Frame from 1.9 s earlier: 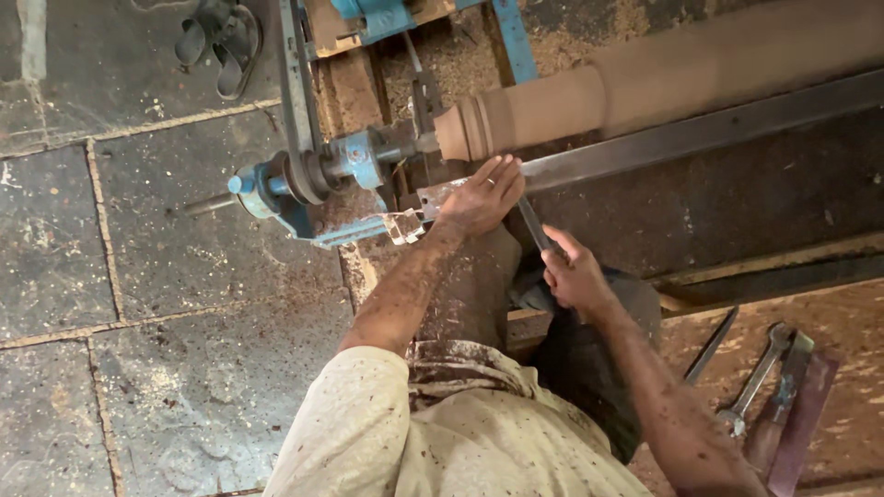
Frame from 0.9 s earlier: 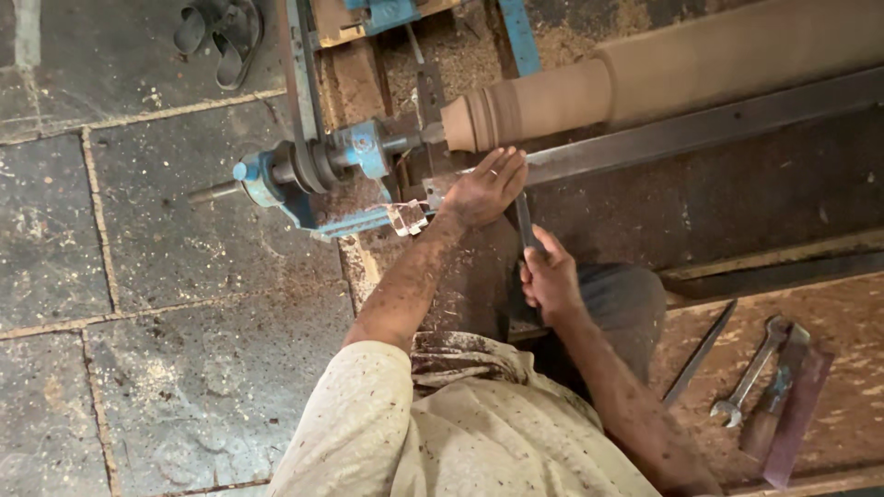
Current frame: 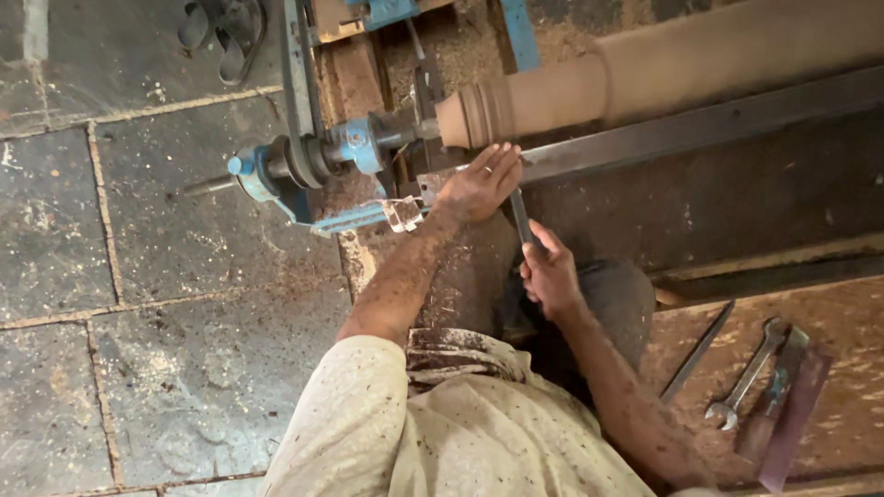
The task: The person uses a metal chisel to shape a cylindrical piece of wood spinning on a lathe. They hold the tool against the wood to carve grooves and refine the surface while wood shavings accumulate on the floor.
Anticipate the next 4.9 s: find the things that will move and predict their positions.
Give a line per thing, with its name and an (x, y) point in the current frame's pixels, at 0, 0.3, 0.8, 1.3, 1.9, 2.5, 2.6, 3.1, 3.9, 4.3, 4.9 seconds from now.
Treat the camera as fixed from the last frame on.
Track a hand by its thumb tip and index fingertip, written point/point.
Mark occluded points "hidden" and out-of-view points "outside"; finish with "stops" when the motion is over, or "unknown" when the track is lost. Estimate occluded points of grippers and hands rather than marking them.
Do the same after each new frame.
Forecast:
long flat metal chisel: (524, 226) (517, 229) (529, 227) (516, 229) (532, 225) (528, 226) (521, 231) (581, 223) (533, 206) (534, 227) (538, 224)
left hand: (505, 189)/(515, 165) (510, 189)/(523, 162) (505, 186)/(515, 159) (509, 187)/(518, 161) (503, 189)/(513, 161) (500, 191)/(508, 162) (498, 188)/(508, 161) (520, 201)/(525, 161) (536, 227)/(538, 235) (517, 191)/(541, 167) (518, 192)/(531, 166)
right hand: (525, 249)/(527, 226) (512, 250)/(520, 228) (533, 246)/(530, 221) (510, 249)/(517, 228) (533, 244)/(531, 220) (533, 245)/(528, 222) (526, 250)/(524, 227) (574, 257)/(585, 235) (544, 256)/(541, 241) (536, 249)/(534, 247) (538, 243)/(541, 218)

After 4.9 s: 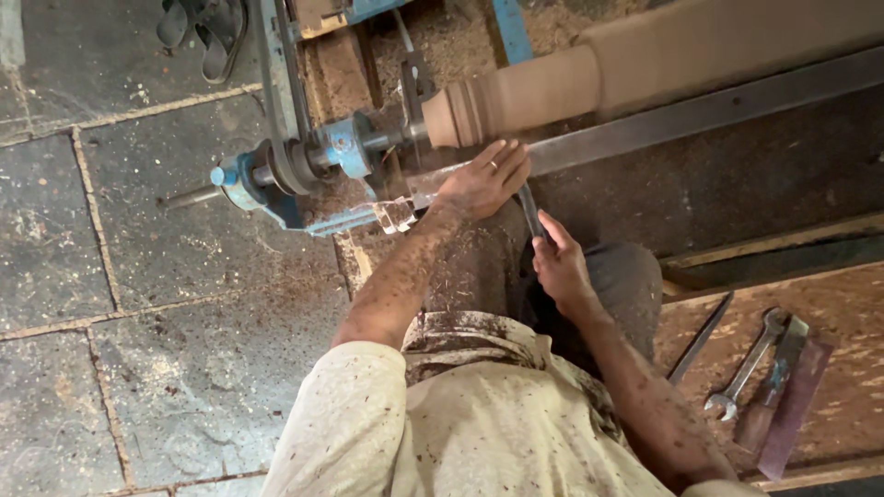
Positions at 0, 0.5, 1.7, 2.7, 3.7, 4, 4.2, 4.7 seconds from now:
right hand: (533, 241)/(536, 214) (539, 237)/(541, 210) (529, 234)/(534, 209) (533, 233)/(534, 209) (551, 227)/(542, 201) (530, 230)/(532, 201) (521, 236)/(526, 211) (527, 237)/(531, 212)

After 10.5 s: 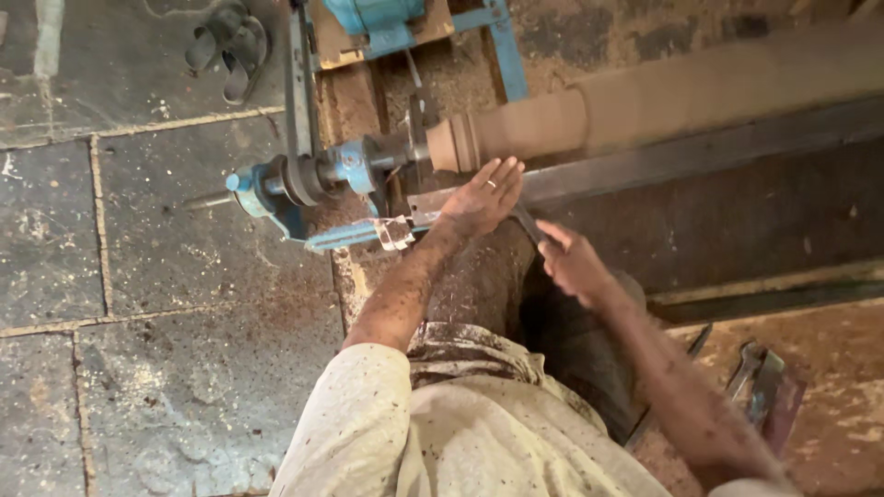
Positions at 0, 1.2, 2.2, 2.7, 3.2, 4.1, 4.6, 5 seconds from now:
long flat metal chisel: (535, 233) (576, 226) (625, 274) (640, 266) (618, 296) (604, 254) (658, 269) (586, 269)
left hand: (508, 201)/(520, 172) (475, 232)/(466, 196) (542, 211)/(539, 169) (539, 224)/(541, 186) (573, 276)/(584, 258) (583, 258)/(590, 259) (547, 221)/(537, 199) (533, 237)/(529, 210)
right hand: (541, 244)/(536, 224) (567, 254)/(582, 230) (614, 306)/(631, 285) (635, 309)/(646, 284) (655, 318)/(662, 297) (633, 311)/(630, 309) (645, 309)/(635, 317) (582, 309)/(579, 304)

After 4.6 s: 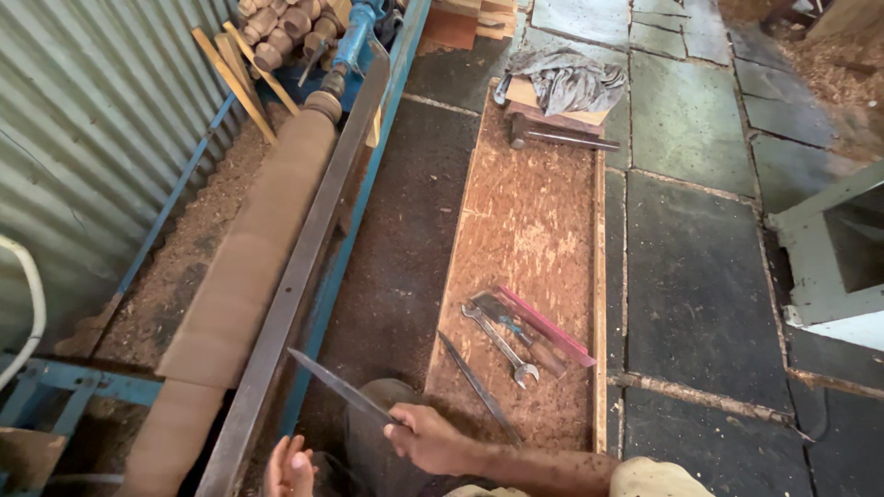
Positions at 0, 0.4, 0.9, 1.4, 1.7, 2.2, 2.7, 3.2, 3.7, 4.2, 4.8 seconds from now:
long flat metal chisel: (359, 400) (347, 446) (362, 477) (350, 452) (350, 449) (348, 447) (347, 445) (347, 445) (347, 452) (347, 443) (353, 434)
left hand: (304, 443)/(287, 435) outside/(260, 484) outside/(308, 463) (314, 458)/(307, 427) (309, 453)/(297, 424) stops
right hand: (387, 429)/(394, 438) (381, 470)/(378, 467) (390, 486)/(372, 464) (378, 467)/(361, 444) (372, 463)/(358, 441) (365, 463)/(348, 442) (368, 458)/(352, 436) (365, 461)/(349, 438) (359, 469)/(348, 445) (364, 460)/(347, 439) (369, 447)/(351, 430)

